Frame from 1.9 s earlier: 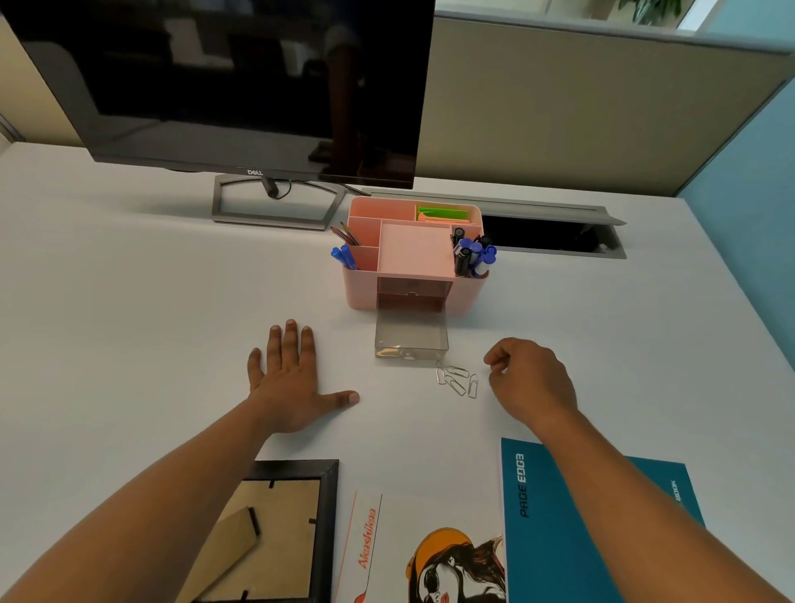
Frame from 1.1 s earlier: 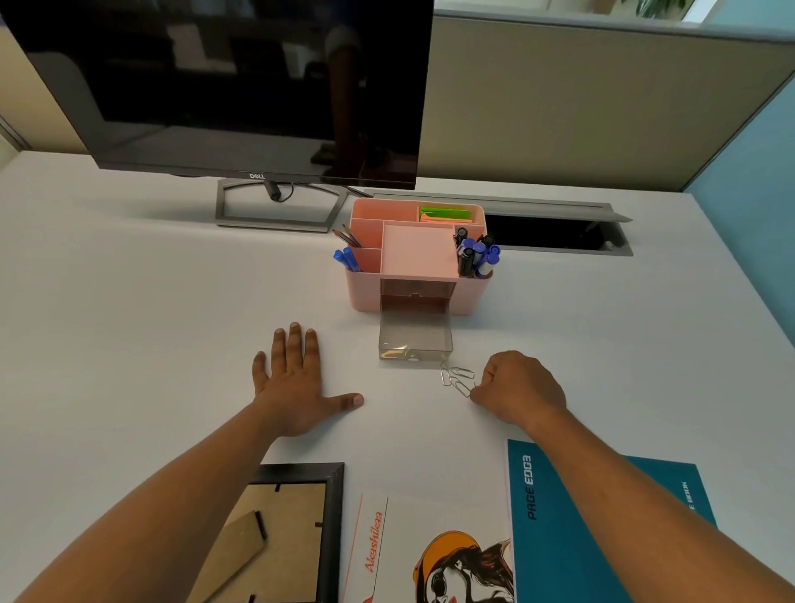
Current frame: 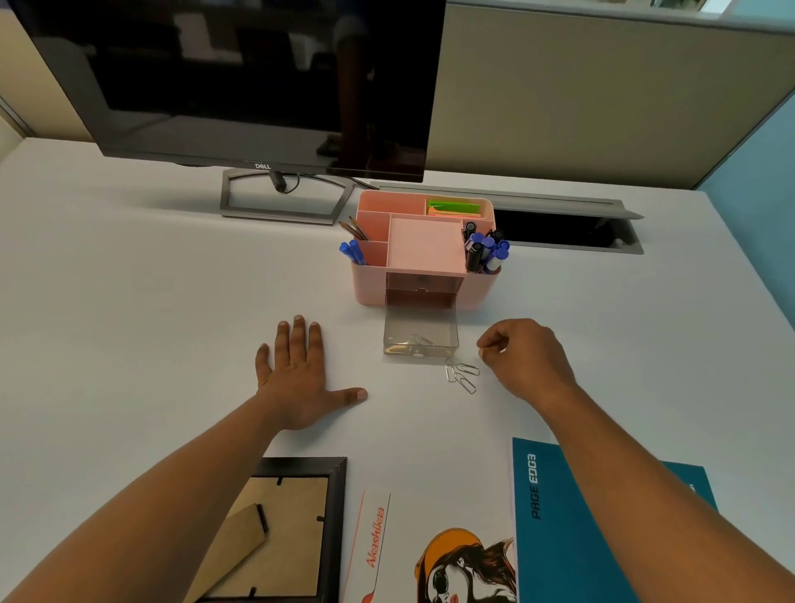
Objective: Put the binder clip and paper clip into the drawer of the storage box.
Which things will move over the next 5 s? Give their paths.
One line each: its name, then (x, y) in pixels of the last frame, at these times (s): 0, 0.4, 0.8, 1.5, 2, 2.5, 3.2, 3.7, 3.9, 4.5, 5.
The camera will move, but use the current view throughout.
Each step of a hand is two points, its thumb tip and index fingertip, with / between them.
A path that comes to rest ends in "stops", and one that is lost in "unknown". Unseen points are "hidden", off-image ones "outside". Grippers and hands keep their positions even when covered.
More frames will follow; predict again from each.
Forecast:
silver paper clip: (467, 369) (468, 369) (472, 368) (435, 334) stops
silver paper clip: (466, 384) (466, 384) (466, 384) (466, 384) (460, 384) (456, 388) (456, 379) (413, 326) (396, 329) stops
right hand: (485, 346)/(479, 346) (469, 378)/(480, 372) (474, 376)/(484, 375) (467, 336)/(466, 335) (463, 387)/(468, 384) (466, 392)/(469, 391) (454, 388)/(456, 385) (420, 322)/(413, 316) (443, 320)/(436, 313) (456, 368)/(471, 370) (463, 378)/(468, 379)

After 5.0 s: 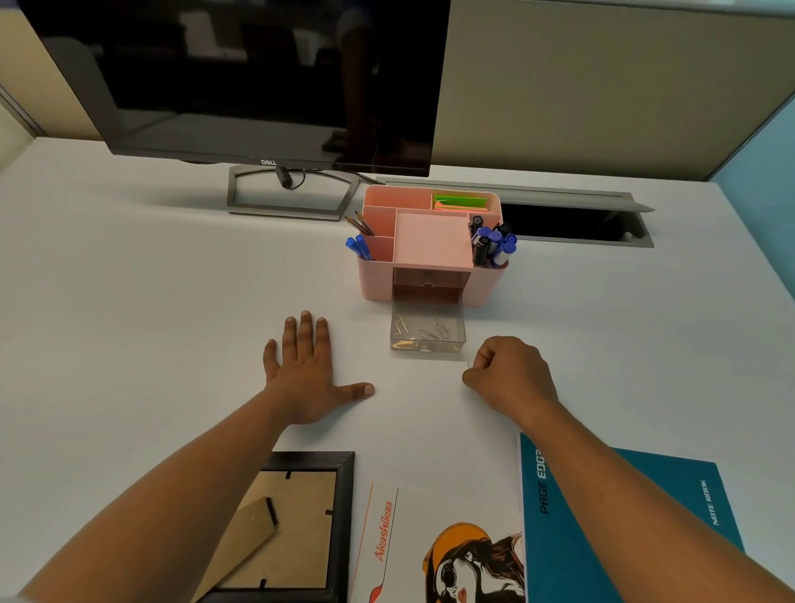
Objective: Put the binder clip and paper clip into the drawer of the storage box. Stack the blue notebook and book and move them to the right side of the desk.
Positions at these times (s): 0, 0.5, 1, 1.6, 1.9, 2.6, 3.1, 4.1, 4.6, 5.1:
silver paper clip: (470, 363) (432, 314) (405, 313) (405, 313) hidden hidden hidden hidden hidden hidden
translucent plastic drawer: (427, 327) (427, 327) (427, 327) (428, 325) (426, 319) (427, 297) stops
blue notebook: (596, 540) (596, 540) (596, 540) (596, 540) (596, 540) (596, 540) (596, 540) (678, 565) (687, 584) (658, 549)
left hand: (372, 383)/(321, 316) (372, 384)/(320, 316) (371, 382)/(320, 316) (371, 382)/(320, 316) (372, 382)/(320, 316) (372, 384)/(320, 316) (371, 383)/(320, 317) (363, 389)/(322, 333) (389, 424)/(371, 372) (538, 525)/(494, 460)
right hand: (470, 374)/(476, 374) (441, 322)/(436, 316) (437, 359)/(435, 359) (424, 370)/(430, 339) (421, 362)/(428, 329) (417, 339)/(425, 306) (412, 334)/(417, 301) (520, 470)/(531, 429) (506, 506)/(506, 449) (564, 542)/(558, 514)

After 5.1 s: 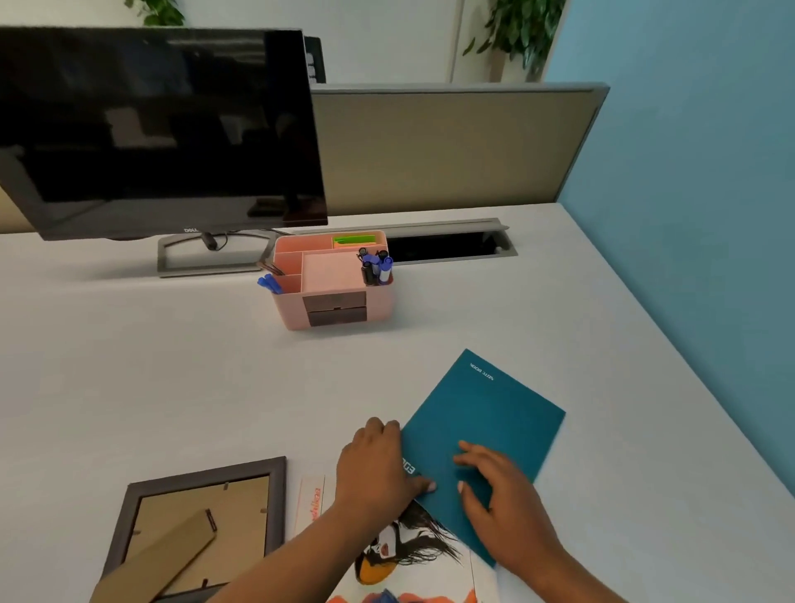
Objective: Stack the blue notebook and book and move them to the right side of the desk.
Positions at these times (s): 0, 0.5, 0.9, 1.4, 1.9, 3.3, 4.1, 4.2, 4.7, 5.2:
blue notebook: (478, 441) (522, 390) (541, 369) (577, 363) (562, 343) (558, 336) stops
left hand: (438, 476)/(402, 435) (462, 379)/(473, 367) (505, 320)/(513, 313) (539, 427)/(536, 410) (536, 386)/(531, 380) (562, 429)/(533, 375) (561, 430)/(530, 374) (560, 430)/(530, 375) (569, 420)/(542, 372) (385, 506)/(349, 482)
right hand: (458, 484)/(449, 461) (564, 444)/(587, 382) (620, 385)/(597, 375) (645, 390)/(628, 381) (621, 359)/(608, 363) (580, 387)/(604, 351) (579, 384)/(601, 348) (580, 384)/(602, 347) (580, 381)/(612, 343) (593, 490)/(584, 486)

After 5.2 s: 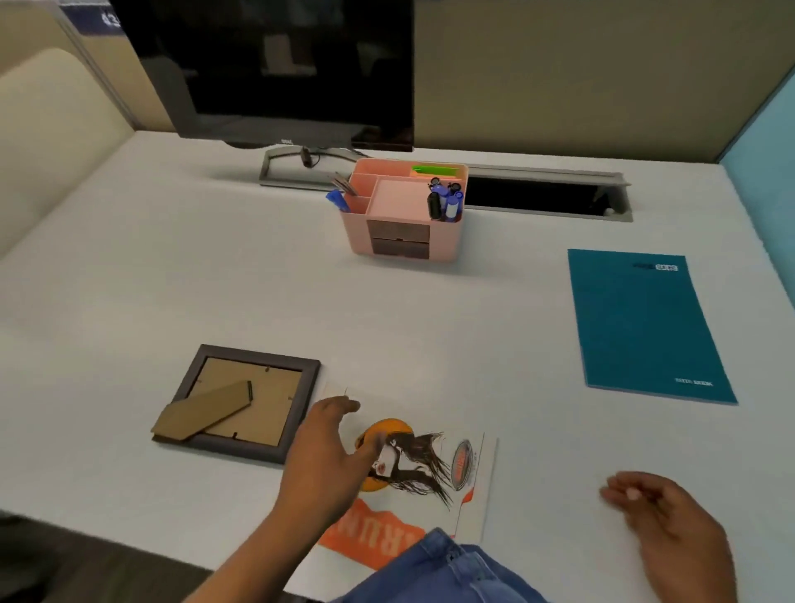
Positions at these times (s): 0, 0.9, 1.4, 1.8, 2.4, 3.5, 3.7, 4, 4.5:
white and orange illustrated book: (395, 472) (422, 476) (412, 462) (445, 399) (672, 372) (664, 316) (661, 317) (650, 315) (646, 308)
left hand: (384, 428)/(360, 397) (346, 423)/(342, 419) (361, 383)/(343, 389) (413, 303)/(414, 312) (566, 420)/(563, 414) (626, 369)/(594, 318) (621, 395)/(598, 334) (618, 388)/(593, 332) (607, 379)/(590, 333)
right hand: (624, 498)/(613, 490) (511, 508)/(521, 494) (496, 496)/(517, 479) (517, 434)/(521, 391) (765, 441)/(749, 399) (710, 358)/(731, 343) (695, 352)/(732, 333) (676, 356)/(709, 333) (658, 368)/(697, 331)

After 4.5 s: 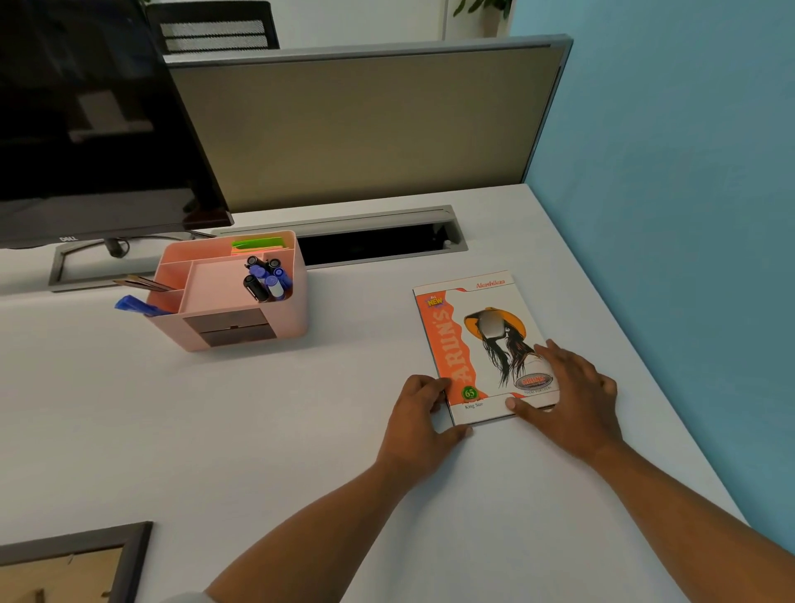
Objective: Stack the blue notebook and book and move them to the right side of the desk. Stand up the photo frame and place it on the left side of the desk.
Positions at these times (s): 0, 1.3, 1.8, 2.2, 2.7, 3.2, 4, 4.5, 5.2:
white and orange illustrated book: (484, 346) (482, 338) (478, 332) (477, 332) (477, 331) (479, 325) stops
dark photo frame: (65, 572) (65, 572) (65, 572) (65, 572) (65, 572) (65, 572) (112, 589) (117, 585) (84, 509)
left hand: (472, 424)/(449, 377) (461, 410)/(446, 373) (459, 412)/(450, 381) (450, 405)/(447, 382) (450, 406)/(444, 380) (404, 476)/(402, 435) outside/(102, 527) outside outside
right hand: (512, 398)/(537, 348) (506, 399)/(529, 348) (510, 389)/(527, 346) (510, 390)/(527, 350) (512, 390)/(528, 349) (452, 477)/(456, 431) outside/(152, 571) outside outside

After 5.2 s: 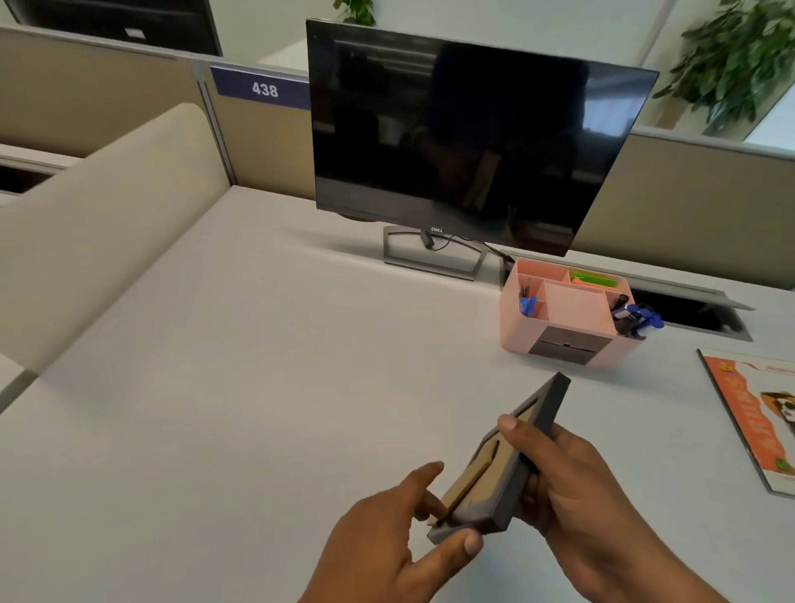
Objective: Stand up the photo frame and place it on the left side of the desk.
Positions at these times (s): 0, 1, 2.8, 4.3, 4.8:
dark photo frame: (501, 460) (463, 467) hidden hidden hidden
left hand: (484, 540)/(456, 441) (455, 484)/(462, 455) unknown
right hand: (501, 426)/(485, 430) (414, 435)/(424, 434) unknown

